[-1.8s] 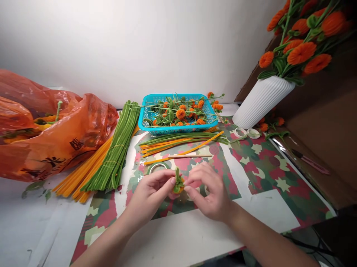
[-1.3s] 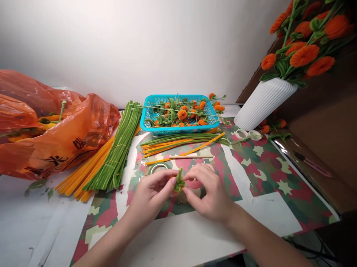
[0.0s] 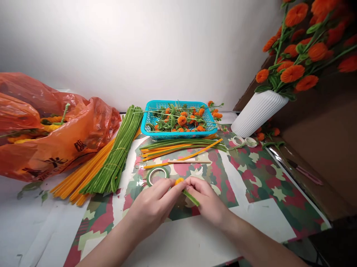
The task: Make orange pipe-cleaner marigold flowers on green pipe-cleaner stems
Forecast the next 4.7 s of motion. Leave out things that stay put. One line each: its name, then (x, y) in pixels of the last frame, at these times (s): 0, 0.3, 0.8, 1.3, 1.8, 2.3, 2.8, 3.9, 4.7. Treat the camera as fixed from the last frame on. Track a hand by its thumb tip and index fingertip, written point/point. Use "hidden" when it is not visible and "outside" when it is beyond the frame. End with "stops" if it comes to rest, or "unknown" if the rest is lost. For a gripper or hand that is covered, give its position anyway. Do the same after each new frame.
orange pipe-cleaner marigold with green stem: (183, 188) (178, 185) (176, 189) (176, 180) (178, 186) (178, 186) (179, 196) (197, 243) (182, 186)
roll of green floral tape: (158, 177) (158, 177) (158, 177) (158, 177) (158, 177) (158, 177) (158, 177) (186, 191) hidden
left hand: (173, 194)/(189, 183) (177, 188)/(185, 181) (178, 186)/(180, 181) (176, 182)/(176, 174) (183, 189)/(180, 183) (179, 192)/(179, 190) (183, 196)/(182, 198) (201, 250)/(202, 249) (183, 185)/(182, 187)
right hand: (181, 182)/(186, 194) (183, 184)/(184, 189) (187, 193)/(178, 194) (185, 186)/(182, 179) (182, 186)/(180, 185) (183, 185)/(181, 190) (183, 195)/(183, 202) (184, 183)/(177, 187) (185, 184)/(188, 188)

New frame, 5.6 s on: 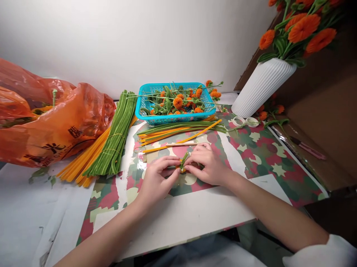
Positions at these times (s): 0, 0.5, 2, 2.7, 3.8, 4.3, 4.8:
roll of green floral tape: hidden hidden (197, 162) (198, 160) (202, 156) (202, 157) (202, 159)
left hand: (182, 169)/(184, 166) (184, 166)/(185, 166) (180, 163)/(178, 165) (182, 163)/(185, 164) (188, 165)/(183, 155) (185, 161)/(180, 155) (185, 162)/(180, 158)
right hand: (185, 166)/(187, 169) (184, 163)/(188, 166) (186, 162)/(188, 166) (187, 158)/(187, 163) (187, 156)/(186, 158) (188, 160)/(189, 162) (187, 161)/(187, 164)

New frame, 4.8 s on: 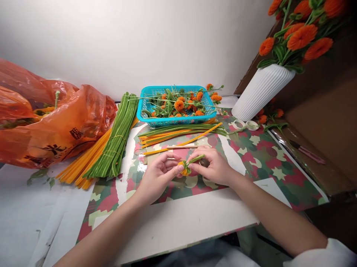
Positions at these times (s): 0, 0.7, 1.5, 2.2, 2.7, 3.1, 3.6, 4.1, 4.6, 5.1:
orange pipe-cleaner marigold with green stem: (185, 168) (183, 166) (180, 170) (181, 169) (183, 174) (184, 163) (183, 167) (183, 174) (180, 180) (179, 176)
left hand: (186, 165)/(181, 161) (187, 171)/(187, 164) (182, 172)/(182, 173) (187, 173)/(185, 168) (185, 171)/(185, 171) (188, 170)/(184, 163) (183, 162)/(186, 163) (185, 166)/(184, 165) (185, 172)/(181, 175) (182, 169)/(182, 174)
right hand: (188, 164)/(188, 166) (189, 164)/(189, 168) (187, 167)/(184, 169) (187, 165)/(189, 169) (187, 168)/(192, 174) (189, 161)/(195, 167) (186, 165)/(188, 168) (184, 167)/(188, 172) (183, 171)/(186, 174) (185, 171)/(185, 174)

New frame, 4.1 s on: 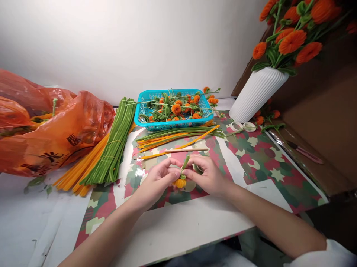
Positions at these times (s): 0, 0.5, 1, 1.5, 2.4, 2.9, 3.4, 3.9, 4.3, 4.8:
orange pipe-cleaner marigold with green stem: (181, 179) (178, 185) (176, 180) (175, 179) (177, 184) (179, 182) (176, 177) (178, 186) (177, 184) (176, 178)
left hand: (182, 170)/(181, 169) (183, 176)/(179, 180) (180, 173)/(179, 178) (181, 180)/(180, 183) (180, 176)/(180, 185) (183, 177)/(182, 183) (184, 175)/(183, 177) (182, 177)/(182, 185) (183, 179)/(182, 187) (183, 177)/(184, 176)

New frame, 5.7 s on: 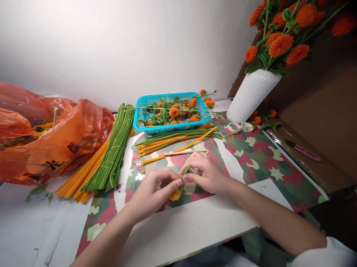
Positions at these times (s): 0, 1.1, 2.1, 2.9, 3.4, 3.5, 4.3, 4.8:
orange pipe-cleaner marigold with green stem: (177, 191) (177, 189) (175, 190) (169, 197) (169, 193) (167, 196) (167, 202) (164, 203)
left hand: (183, 182)/(183, 189) (185, 179)/(185, 182) (184, 181)/(183, 184) (181, 179)/(181, 190) (181, 178)/(179, 189) (180, 180)/(179, 192) stops

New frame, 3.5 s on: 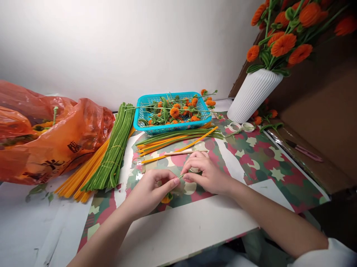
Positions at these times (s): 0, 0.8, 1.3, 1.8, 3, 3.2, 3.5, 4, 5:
orange pipe-cleaner marigold with green stem: (168, 197) (168, 202) (165, 203) (172, 210) hidden hidden hidden (177, 159) (177, 198)
roll of green floral tape: (195, 171) (194, 174) (194, 175) (194, 175) (193, 170) (192, 169) (194, 163) (191, 167) (192, 168)
left hand: (181, 180)/(180, 192) (183, 183)/(181, 193) (182, 183)/(179, 194) (185, 181)/(182, 189) (181, 164)/(176, 169) (186, 156)/(178, 161) (191, 149)/(189, 142) (182, 131)/(180, 141) (157, 179)/(162, 176)
right hand: (183, 177)/(184, 178) (182, 179)/(184, 182) (182, 180)/(182, 183) (183, 179)/(183, 182) (182, 164)/(184, 173) (185, 156)/(189, 166) (190, 150)/(189, 159) (190, 167)/(179, 163) (170, 210)/(171, 188)

